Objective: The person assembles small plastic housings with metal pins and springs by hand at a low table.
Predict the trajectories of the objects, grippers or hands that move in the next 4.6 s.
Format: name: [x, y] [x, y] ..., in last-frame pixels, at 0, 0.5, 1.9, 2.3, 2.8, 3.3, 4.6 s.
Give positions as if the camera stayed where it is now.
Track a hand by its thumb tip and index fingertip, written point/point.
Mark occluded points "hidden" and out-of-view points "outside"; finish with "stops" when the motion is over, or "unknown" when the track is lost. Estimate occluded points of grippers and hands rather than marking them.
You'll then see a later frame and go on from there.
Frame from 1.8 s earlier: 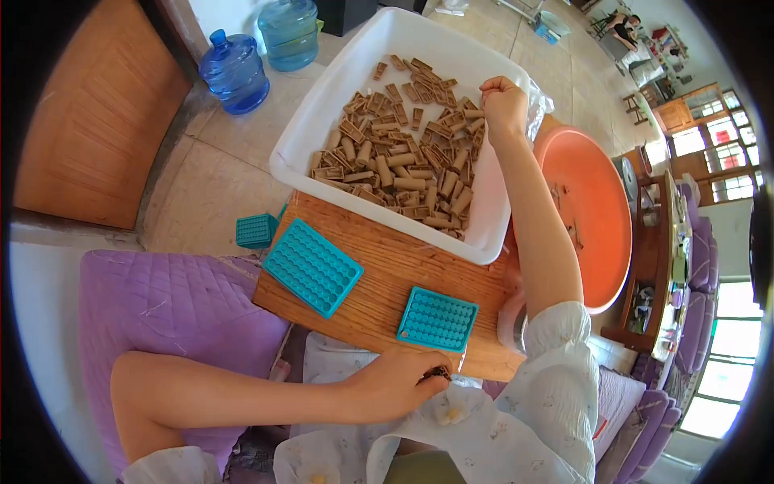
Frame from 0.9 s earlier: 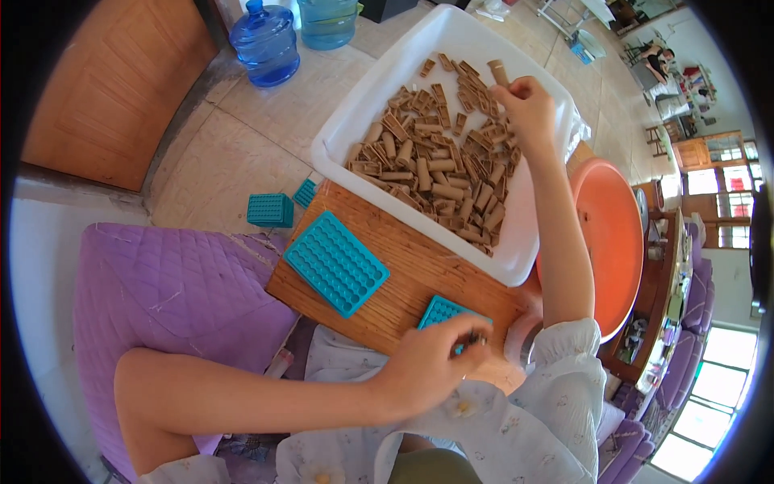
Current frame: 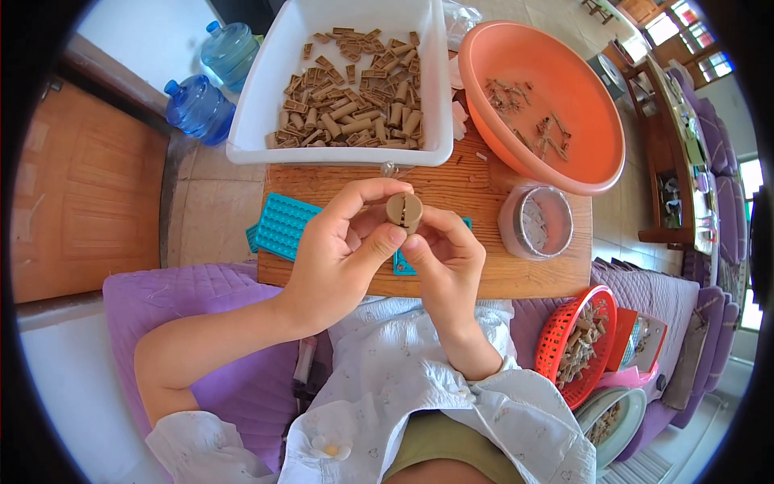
tan plastic housing half: [397, 211] [402, 216] [406, 245] [390, 234] [391, 236] [396, 244] [576, 281]
tan plastic housing cover half: [412, 213] [415, 219] [415, 248] [398, 235] [398, 237] [401, 245] [580, 282]
small clear plastic pull tab: hidden hidden hidden [545, 212] [437, 215] [412, 227] hidden
left hand: [402, 229]/[406, 190] [406, 237]/[409, 198] [410, 258]/[422, 240] [388, 221]/[406, 213] [383, 214]/[405, 219] [396, 225]/[410, 230] [391, 201]/[396, 181]
right hand: [397, 240]/[409, 210] [395, 241]/[405, 214] [536, 213]/[532, 203] [549, 212]/[545, 209] [449, 210]/[450, 207] [422, 229]/[426, 220] [584, 303]/[585, 285]

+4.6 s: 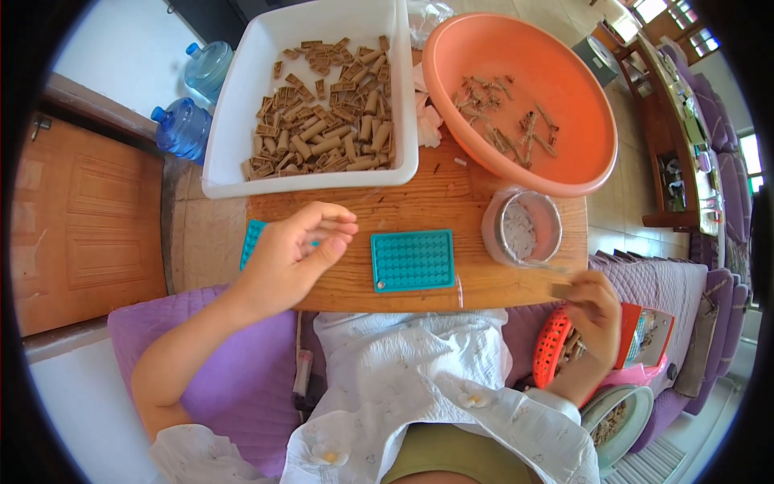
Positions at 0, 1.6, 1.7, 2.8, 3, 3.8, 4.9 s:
tan plastic housing half: hidden [287, 241] [289, 246] [322, 261] [314, 262] [309, 254] [300, 248]
LED module with bundled wire string: hidden hidden hidden [337, 260] [326, 267] [309, 251] [296, 243]
left hand: [343, 235]/[351, 211] [278, 231]/[283, 211] [278, 239]/[283, 219] [330, 286]/[325, 237] [325, 282]/[317, 234] [298, 247]/[322, 233] [300, 251]/[302, 221]
right hand: [571, 314]/[570, 296] [581, 58]/[576, 47] [579, 59]/[573, 48] [343, 263]/[348, 258] [335, 271]/[337, 266] [327, 278]/[316, 262] [339, 267]/[349, 252]

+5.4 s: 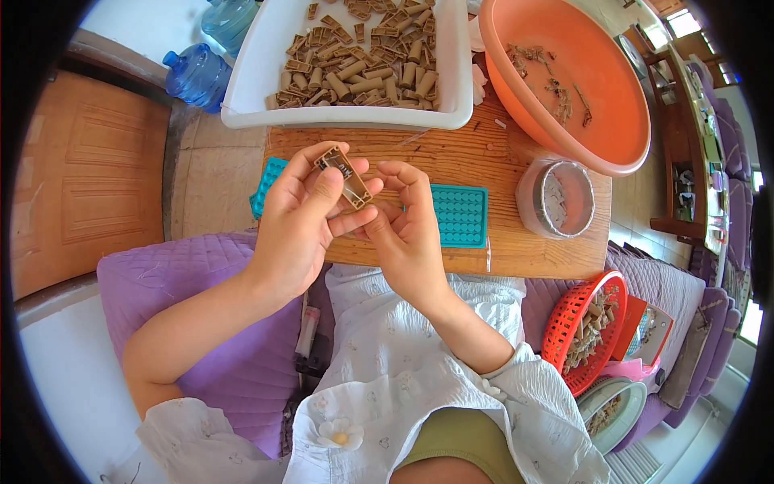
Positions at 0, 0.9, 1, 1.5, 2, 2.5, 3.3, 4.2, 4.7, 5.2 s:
tan plastic housing half: [345, 177] [383, 215] [378, 218] [380, 225] [379, 226] [402, 301] [402, 310] [395, 315] [398, 304] [398, 264]
LED module with bundled wire string: [339, 168] [381, 207] [376, 206] [379, 209] [381, 213] hidden hidden hidden hidden [395, 259]
empty teal battery tray: [455, 217] [455, 217] [455, 217] [455, 217] [455, 217] [436, 216] [530, 172] [282, 201] [291, 201] [298, 199]
silver button battery: [411, 236] [411, 236] [411, 236] [402, 229] [386, 217] hidden hidden hidden hidden hidden
left hand: [334, 168]/[344, 149] [385, 218]/[392, 190] [383, 214]/[387, 189] [383, 216]/[388, 195] [383, 225]/[392, 204] [391, 306]/[410, 300] [394, 318]/[409, 313] [384, 324]/[400, 320] [388, 319]/[400, 314] [393, 273]/[414, 262]
right hand: [369, 209]/[381, 173] [396, 220]/[390, 194] [415, 216]/[412, 195] [415, 242]/[405, 225] [400, 224]/[401, 213] [453, 250]/[450, 199] [572, 221]/[509, 160] [305, 195]/[296, 174] [314, 193]/[303, 175] [494, 196]/[488, 179]

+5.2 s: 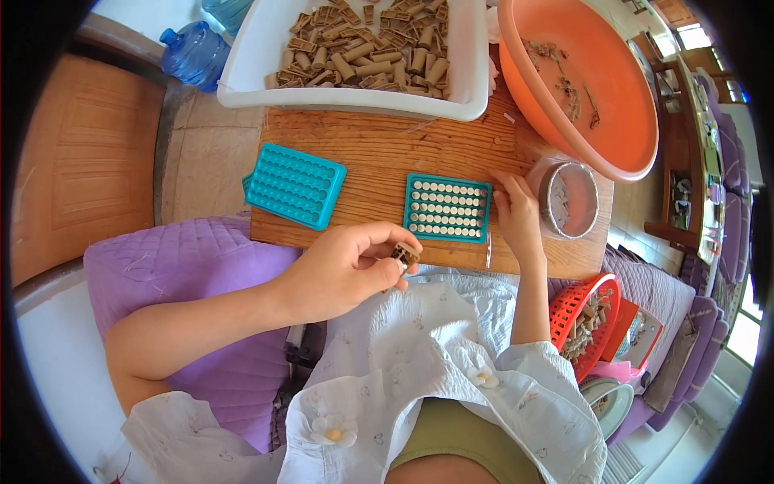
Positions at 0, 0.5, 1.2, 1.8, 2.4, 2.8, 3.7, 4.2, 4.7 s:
tan plastic housing half: [403, 259] [393, 249] [391, 242] [388, 248] [391, 242] [394, 238] [398, 222] [404, 225] [388, 231]
LED module with bundled wire string: [400, 254] [395, 236] [390, 230] [392, 233] [392, 233] [392, 234] [396, 222] [400, 224] [387, 230]
silver button battery: hidden [481, 196] [401, 233] [391, 240] hidden hidden hidden hidden hidden
silver button battery: hidden hidden hidden hidden [479, 205] [406, 239] [405, 235] [414, 232] hidden
left hand: [397, 269]/[419, 257] [393, 246]/[408, 226] [396, 248]/[402, 216] [391, 239]/[407, 233] unknown
right hand: [498, 192]/[494, 174] [491, 198]/[488, 188] [408, 235]/[411, 228] [497, 207]/[498, 189] [489, 204]/[487, 184] [413, 239]/[433, 221] [404, 233]/[418, 226] [416, 240]/[444, 236] [398, 235]/[406, 236]

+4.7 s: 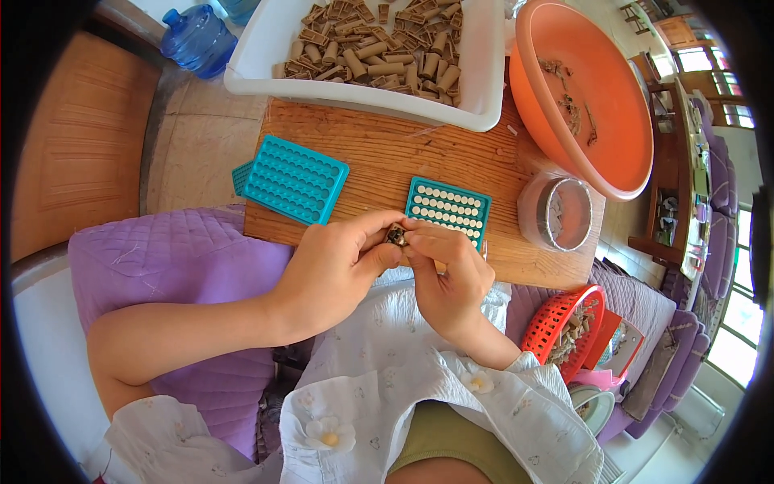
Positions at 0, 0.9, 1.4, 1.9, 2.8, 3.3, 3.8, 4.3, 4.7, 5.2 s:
tan plastic housing half: [397, 236] [392, 240] [407, 247] [407, 236] [408, 211] [415, 226] [414, 215] [410, 215] [428, 267] [387, 212]
LED module with bundled wire string: [395, 235] [392, 240] hidden hidden [408, 204] [415, 219] [367, 166] [384, 172] [367, 197] [420, 220]
tan plastic housing cover half: hidden hidden hidden hidden [615, 96] [481, 218] [422, 220] [417, 226] [431, 275] [386, 221]
left hand: [391, 253]/[399, 225] [390, 257]/[394, 235] [415, 258]/[420, 253] [419, 249]/[421, 241] [419, 223]/[428, 199] [408, 221]/[430, 189] [421, 239]/[425, 195] [425, 250]/[430, 201] [447, 300]/[449, 251] [406, 239]/[402, 212]
right hand: [407, 241]/[416, 242] [401, 252]/[389, 211] [457, 22]/[442, 13] [462, 9]/[453, 10] [621, 115]/[578, 61] [462, 246]/[471, 216] [408, 246]/[422, 222] [389, 241]/[411, 225] [357, 274]/[367, 257] [492, 266]/[461, 229]

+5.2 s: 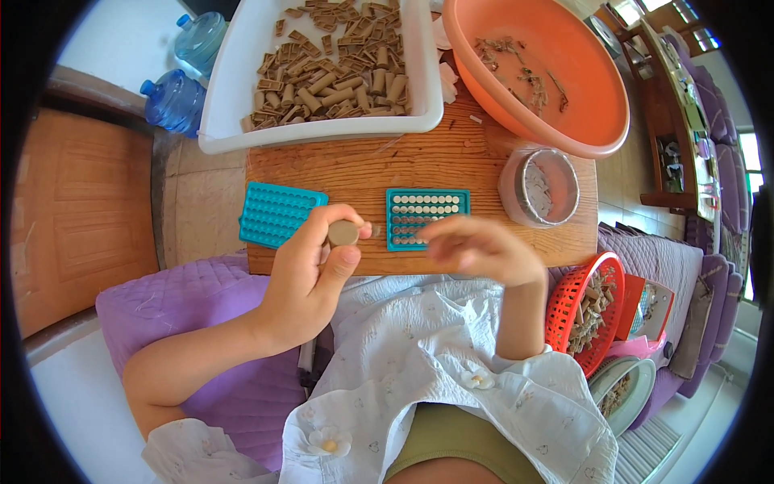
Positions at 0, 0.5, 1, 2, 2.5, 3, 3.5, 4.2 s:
tan plastic housing half: [342, 229] [362, 246] [360, 266] [369, 259] [363, 255] [370, 244] [390, 269] [387, 279]
LED module with bundled wire string: [375, 230] hidden hidden hidden hidden hidden [327, 222] [344, 232]
tan plastic housing cover half: [343, 237] [365, 251] [367, 267] [376, 260] [369, 256] [376, 245] [396, 270] [393, 280]
small clear plastic pull tab: hidden hidden [547, 168] [381, 238] [376, 237] [386, 228] hidden hidden
left hand: [362, 249]/[359, 226] [369, 251]/[374, 250] [363, 247]/[381, 244] [359, 237]/[379, 247] [360, 234]/[376, 244] [370, 223]/[384, 232] [384, 285]/[392, 281] [412, 325]/[401, 247]
right hand: [462, 259]/[431, 229] [532, 185]/[531, 170] [552, 186]/[551, 171] [391, 236]/[394, 233] [381, 238]/[383, 237] [387, 238]/[387, 229] [424, 249]/[380, 260] [388, 299]/[365, 291]

